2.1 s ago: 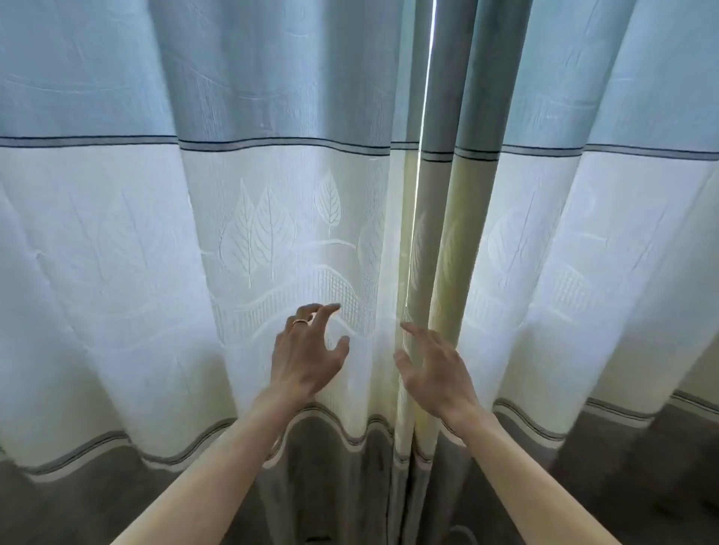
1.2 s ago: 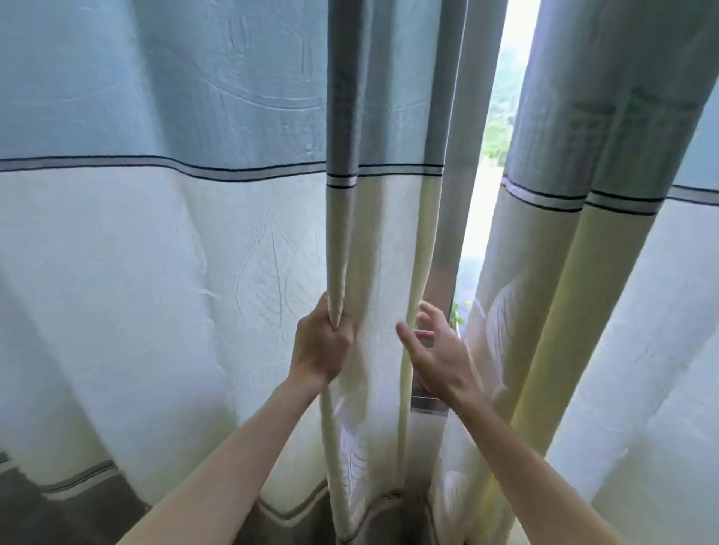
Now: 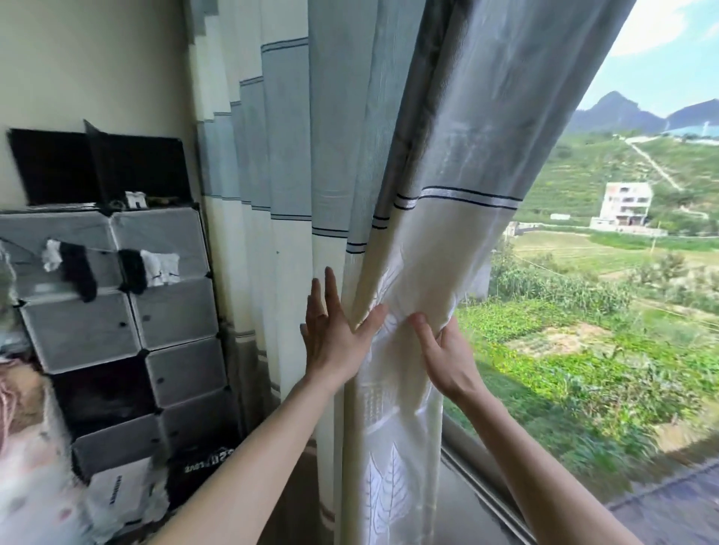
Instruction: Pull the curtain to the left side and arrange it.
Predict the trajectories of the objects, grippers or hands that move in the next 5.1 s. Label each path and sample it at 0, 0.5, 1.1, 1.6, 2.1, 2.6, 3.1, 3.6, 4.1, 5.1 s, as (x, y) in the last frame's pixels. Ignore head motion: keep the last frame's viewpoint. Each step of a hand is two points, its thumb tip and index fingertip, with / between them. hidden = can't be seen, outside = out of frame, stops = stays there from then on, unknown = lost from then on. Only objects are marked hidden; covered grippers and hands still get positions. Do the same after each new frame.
blue and cream leaf-pattern curtain: (359, 253) (323, 234) (282, 227) (259, 212) (245, 208) (235, 197) (229, 193) stops
left hand: (382, 303)/(325, 266) (314, 258)/(265, 237) (258, 230)/(232, 212) (239, 221)/(222, 210) (228, 211)/(213, 203) (221, 204)/(202, 196) (218, 199)/(209, 199) (214, 197)/(209, 202) stops
right hand: (416, 315)/(420, 309) (342, 269)/(344, 266) (282, 239)/(290, 248) (258, 227)/(263, 235) (244, 218)/(247, 226) (235, 210)/(240, 215) (231, 204)/(233, 211) (226, 201)/(230, 205) stops

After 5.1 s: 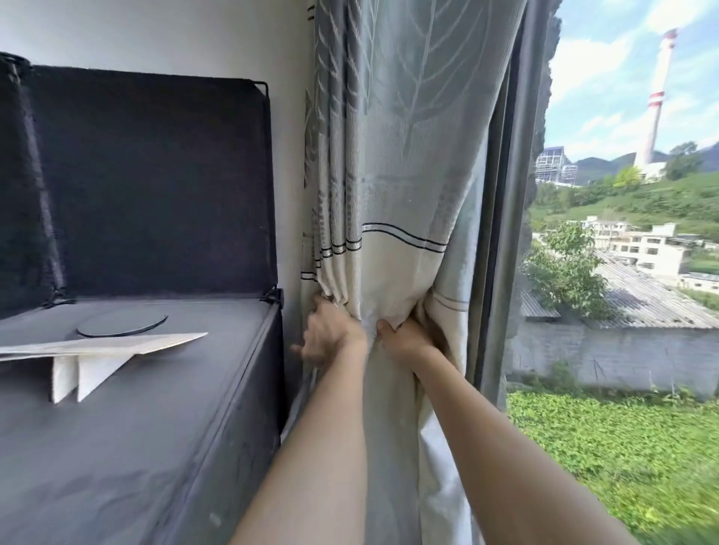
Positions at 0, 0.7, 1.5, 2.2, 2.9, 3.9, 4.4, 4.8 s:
blue and cream leaf-pattern curtain: (393, 258) (500, 399) hidden hidden outside (372, 101) (372, 120) (382, 177)
left hand: (341, 315)/(325, 307) outside/(296, 424) unknown
right hand: (378, 319)/(392, 318) (503, 543)/(541, 504) unknown

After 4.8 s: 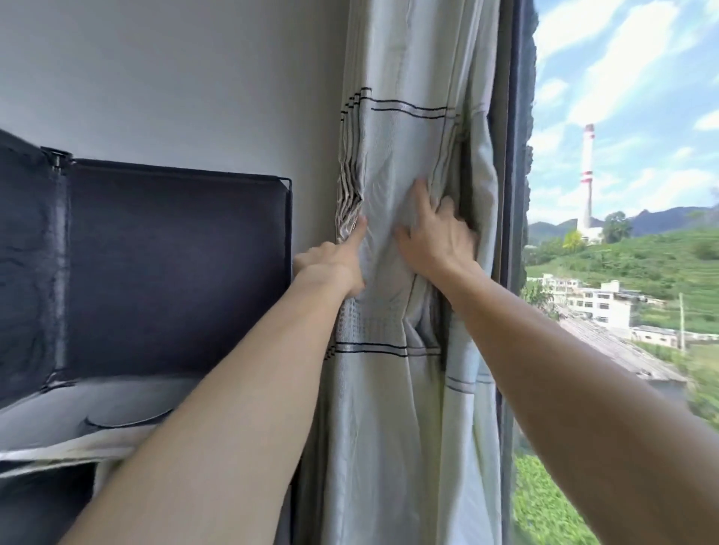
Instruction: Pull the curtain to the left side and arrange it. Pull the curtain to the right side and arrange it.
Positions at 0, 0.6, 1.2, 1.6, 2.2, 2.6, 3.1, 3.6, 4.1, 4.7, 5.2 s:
blue and cream leaf-pattern curtain: (404, 270) (418, 334) (444, 437) (420, 540) stops
left hand: (358, 280)/(364, 212) (403, 371)/(404, 240) outside unknown
right hand: (400, 223)/(422, 179) (482, 408)/(503, 348) outside unknown

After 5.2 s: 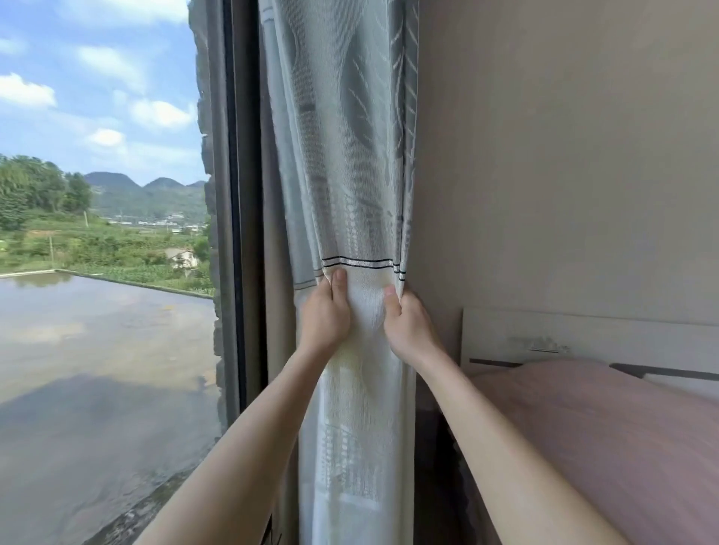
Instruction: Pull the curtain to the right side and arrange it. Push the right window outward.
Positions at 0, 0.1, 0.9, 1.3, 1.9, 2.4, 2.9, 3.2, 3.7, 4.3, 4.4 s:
blue and cream leaf-pattern curtain: (354, 264) (368, 257) (399, 247) (410, 251) (415, 262) (451, 287) hidden hidden hidden hidden hidden
left hand: (339, 271)/(349, 290) (345, 266)/(351, 283) (375, 251)/(373, 267) (380, 252)/(377, 266) (363, 278)/(356, 285) (333, 330)/(327, 332) outside unknown
right hand: (388, 285)/(391, 308) (390, 279)/(392, 299) (401, 258)/(400, 254) (400, 258)/(402, 251) (390, 279)/(388, 280) (370, 350)/(377, 361) outside outside unknown

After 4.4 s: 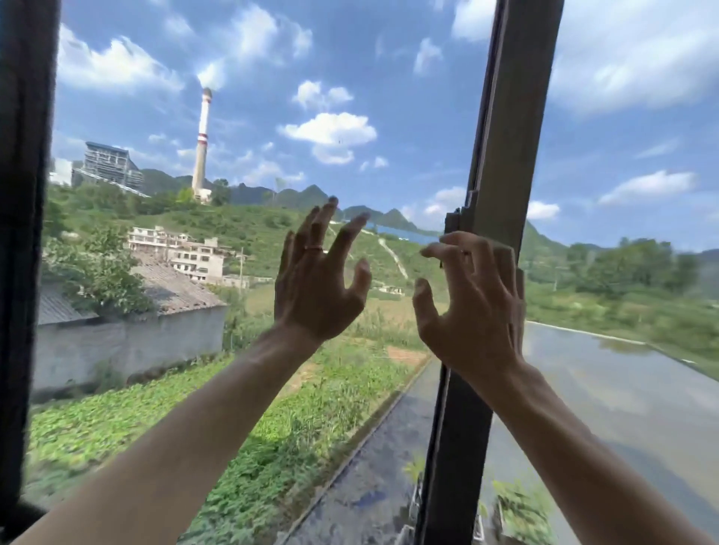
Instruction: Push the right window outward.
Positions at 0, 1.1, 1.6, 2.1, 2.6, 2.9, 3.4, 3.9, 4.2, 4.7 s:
dark-framed sliding window pane: (258, 247) (258, 247) (258, 247) (258, 247) (258, 247) (258, 247) (258, 247) (258, 247) (198, 297) (216, 318)
left hand: (363, 263)/(362, 213) (372, 247)/(366, 195) (369, 244)/(364, 192) (371, 246)/(365, 193) (371, 251)/(364, 195) (302, 305)/(318, 256) (70, 370)/(86, 321) (6, 301)/(5, 261) (10, 299)/(11, 266) (8, 302)/(9, 272)
right hand: (426, 282)/(431, 253) (442, 259)/(463, 214) (451, 217)/(463, 208) (466, 184)/(470, 187) (449, 180)/(464, 143) (386, 290)/(414, 235) (137, 399)/(164, 348) (27, 358)/(53, 313) (26, 327)/(47, 292) (56, 337)/(68, 300)

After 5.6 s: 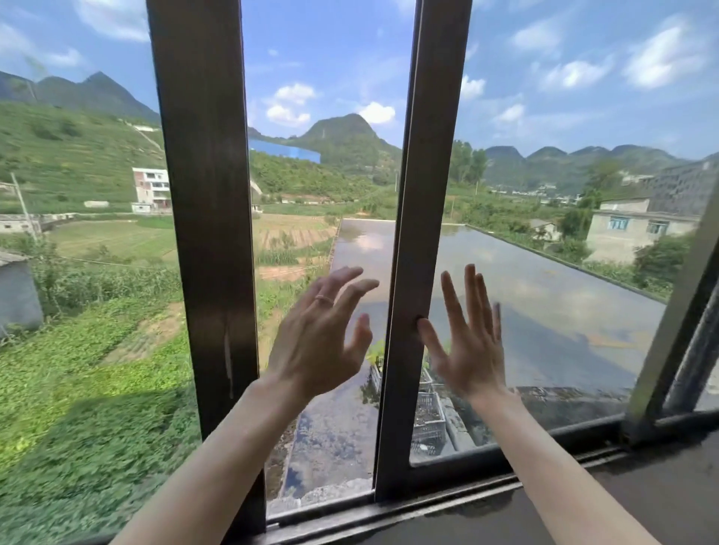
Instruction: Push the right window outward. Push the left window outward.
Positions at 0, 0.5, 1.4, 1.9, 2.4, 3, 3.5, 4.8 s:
dark-framed sliding window pane: (550, 236) (548, 254) (615, 260) (661, 264) (707, 265) outside outside hidden
left hand: (365, 315)/(371, 275) (408, 295)/(424, 308) (507, 291)/(525, 316) (587, 296)/(600, 315) (631, 296)/(646, 309) (656, 297)/(667, 307) (657, 302)/(669, 311) (280, 489)/(281, 467)
right hand: (422, 321)/(448, 274) (387, 391)/(447, 341) (480, 374)/(530, 328) (565, 362)/(604, 340) (605, 360)/(630, 349) (632, 357)/(682, 354) (638, 360)/(681, 355) (378, 427)/(355, 406)

